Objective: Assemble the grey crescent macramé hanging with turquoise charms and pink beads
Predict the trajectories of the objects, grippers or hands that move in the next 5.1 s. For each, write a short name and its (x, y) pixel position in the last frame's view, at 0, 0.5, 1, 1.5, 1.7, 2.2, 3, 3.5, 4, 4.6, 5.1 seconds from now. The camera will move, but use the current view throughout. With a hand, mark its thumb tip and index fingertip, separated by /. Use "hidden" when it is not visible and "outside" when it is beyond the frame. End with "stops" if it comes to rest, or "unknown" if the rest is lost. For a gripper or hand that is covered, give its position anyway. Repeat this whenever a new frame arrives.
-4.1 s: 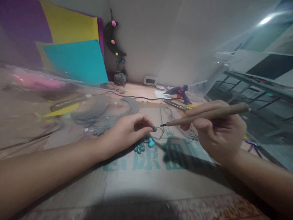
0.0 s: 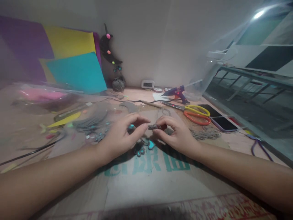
left hand: (147, 125)/(148, 124) (144, 123)/(143, 123) (139, 121)/(143, 121) (141, 124)/(142, 121) (139, 125)/(142, 121) (139, 127)/(143, 124) (141, 118)/(143, 118) (146, 121)/(148, 127) (149, 131)/(148, 128) (146, 130)/(145, 122) (149, 130)/(150, 129)

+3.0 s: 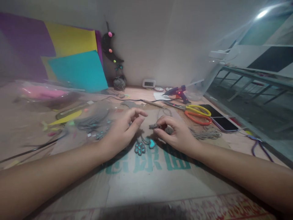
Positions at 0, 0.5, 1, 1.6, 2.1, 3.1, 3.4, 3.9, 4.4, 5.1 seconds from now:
grey flower charm on a cord: (153, 126) (153, 127) (155, 127) (154, 128) (154, 127) (153, 129) (154, 131) (151, 129) (153, 129) (152, 134)
left hand: (142, 117)/(144, 117) (148, 120)/(149, 126) (151, 130)/(150, 127) (147, 129)/(147, 121) (150, 129)/(151, 128) (149, 128)/(148, 132) (152, 131)/(150, 134) (150, 126)/(146, 133) (149, 125)/(146, 132) (150, 123)/(147, 127)
right hand: (155, 129)/(158, 132) (156, 129)/(159, 132) (156, 130)/(159, 132) (155, 131)/(159, 133) (156, 131)/(159, 133) (154, 132)/(157, 131) (160, 125)/(156, 128) (178, 105)/(175, 112) (154, 130)/(154, 131) (153, 135)/(156, 138)

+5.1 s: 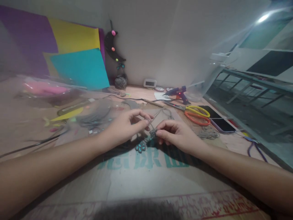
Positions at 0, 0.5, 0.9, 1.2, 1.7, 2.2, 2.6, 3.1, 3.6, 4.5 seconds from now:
grey flower charm on a cord: (153, 133) (154, 132) (148, 133) (147, 134) (165, 123) (167, 100) (183, 92) (195, 73) (149, 115) (151, 116)
grey yarn-wrapped crescent with dangling charms: (96, 117) (96, 117) (96, 117) (96, 117) (96, 117) (96, 117) (81, 115) (81, 100) (79, 81) hidden
left hand: (151, 122)/(148, 125) (147, 103)/(147, 105) (153, 109)/(157, 104) (171, 108)/(177, 104) (134, 102)/(123, 106) (136, 110)/(123, 114) (114, 107)/(101, 109) (107, 107)/(99, 106) unknown
right hand: (153, 134)/(156, 136) (155, 132)/(159, 135) (162, 123)/(165, 134) (157, 114)/(157, 119) (165, 87)/(156, 87) (174, 50)/(169, 49) (194, 33)/(190, 22) outside/(213, 1) (160, 71)/(155, 72) (154, 88)/(156, 92)

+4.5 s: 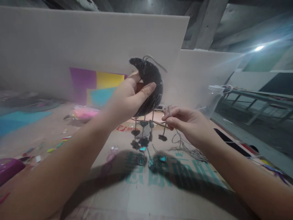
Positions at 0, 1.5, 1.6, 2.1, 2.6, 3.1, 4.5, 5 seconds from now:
grey flower charm on a cord: (163, 137) (161, 143) (164, 138) (170, 134) (168, 134) (167, 135) (162, 135) (166, 143)
grey yarn-wrapped crescent with dangling charms: (150, 87) (160, 103) (166, 106) (168, 108) (167, 111) (165, 104) (143, 97) (144, 97)
left hand: (155, 85)/(155, 80) (164, 92)/(160, 103) (167, 93)/(162, 105) (171, 98)/(168, 107) (169, 103)/(169, 103) (164, 94)/(161, 100) (151, 84)/(149, 88) (150, 85)/(150, 88)
right hand: (164, 120)/(165, 122) (162, 118)/(168, 121) (164, 117)/(169, 120) (170, 112)/(173, 109) (165, 119)/(165, 120) (169, 117)/(165, 118) (166, 129)/(167, 129) (167, 128)/(167, 133)

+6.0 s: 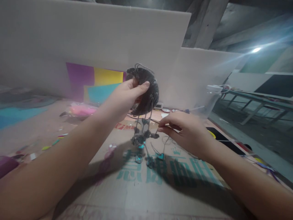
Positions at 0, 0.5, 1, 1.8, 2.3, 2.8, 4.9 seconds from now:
grey flower charm on a cord: (155, 136) (154, 138) (154, 138) (153, 140) (155, 141) (158, 143) (145, 122)
grey yarn-wrapped crescent with dangling charms: (147, 92) (150, 95) (154, 97) (154, 98) (139, 101) (109, 129) hidden
left hand: (151, 82)/(151, 85) (155, 84)/(153, 90) (159, 86)/(158, 90) (159, 87)/(156, 93) (146, 95)/(143, 98) (134, 119)/(131, 116) (149, 113)/(147, 118)
right hand: (162, 126)/(161, 129) (158, 128)/(157, 131) (158, 130)/(157, 130) (157, 132)/(158, 132) (158, 130)/(160, 132) (162, 136)/(166, 138) unknown

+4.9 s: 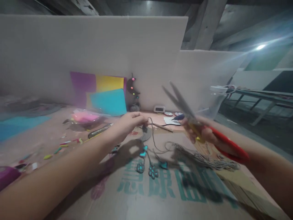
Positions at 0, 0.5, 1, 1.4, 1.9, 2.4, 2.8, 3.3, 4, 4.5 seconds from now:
grey flower charm on a cord: (145, 128) (139, 123) (144, 130) (144, 131) (144, 130) (150, 133) (155, 143) (163, 150) (181, 156) (177, 161)
scissors with yellow and orange handles: hidden hidden hidden (177, 142) (178, 141) (188, 129) (189, 134) (193, 136) stops
left hand: (149, 119)/(147, 124) (143, 114)/(141, 118) (150, 120)/(147, 126) (151, 120)/(147, 127) (149, 120)/(146, 126) (155, 124)/(152, 126) (161, 134)/(157, 138) (167, 141)/(165, 145) (164, 168)/(165, 169) (163, 175)/(174, 181)

